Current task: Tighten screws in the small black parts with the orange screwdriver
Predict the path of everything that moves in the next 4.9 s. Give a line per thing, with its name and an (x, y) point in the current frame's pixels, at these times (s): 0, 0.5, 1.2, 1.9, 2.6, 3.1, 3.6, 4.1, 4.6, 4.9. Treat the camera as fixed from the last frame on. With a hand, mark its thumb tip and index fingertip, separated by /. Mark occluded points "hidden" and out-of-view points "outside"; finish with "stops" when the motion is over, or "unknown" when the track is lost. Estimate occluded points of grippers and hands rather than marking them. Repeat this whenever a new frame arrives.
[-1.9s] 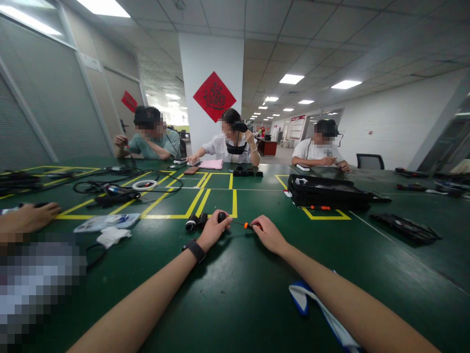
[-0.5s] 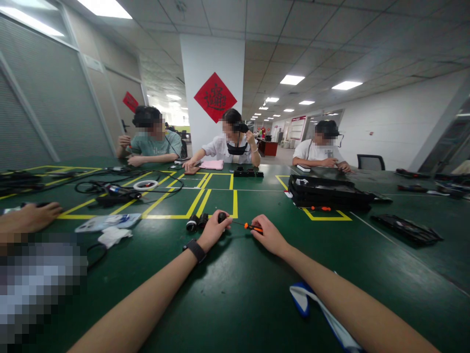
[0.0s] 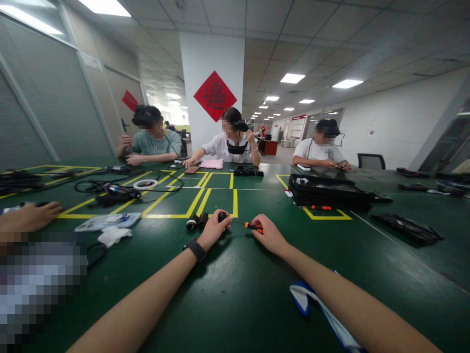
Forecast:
left hand: (232, 217)/(230, 217) (232, 217)/(230, 216) (224, 209)/(229, 215) (224, 210)/(229, 215) (232, 215)/(230, 217) stops
right hand: (254, 230)/(252, 225) (252, 231)/(251, 228) (252, 233)/(252, 228) (251, 232)/(251, 227) (251, 229)/(249, 225) (252, 227)/(249, 224) (252, 220)/(248, 224) (251, 221)/(247, 225) (251, 227)/(248, 222) (254, 227)/(249, 226)

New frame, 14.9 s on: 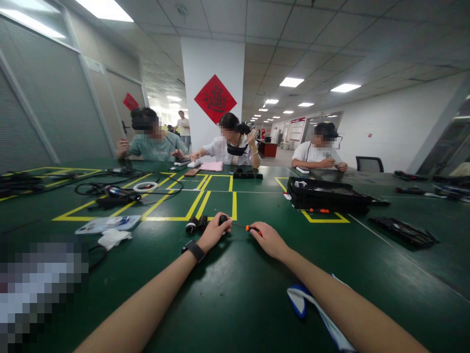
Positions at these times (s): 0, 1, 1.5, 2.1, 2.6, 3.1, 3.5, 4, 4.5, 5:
left hand: (231, 220)/(231, 220) (230, 219)/(231, 220) (228, 215)/(230, 220) (226, 214)/(230, 219) (222, 213)/(229, 218) (223, 213)/(229, 219) (226, 214)/(230, 221) (223, 213)/(229, 220) (229, 217)/(229, 219) (225, 215)/(226, 218)

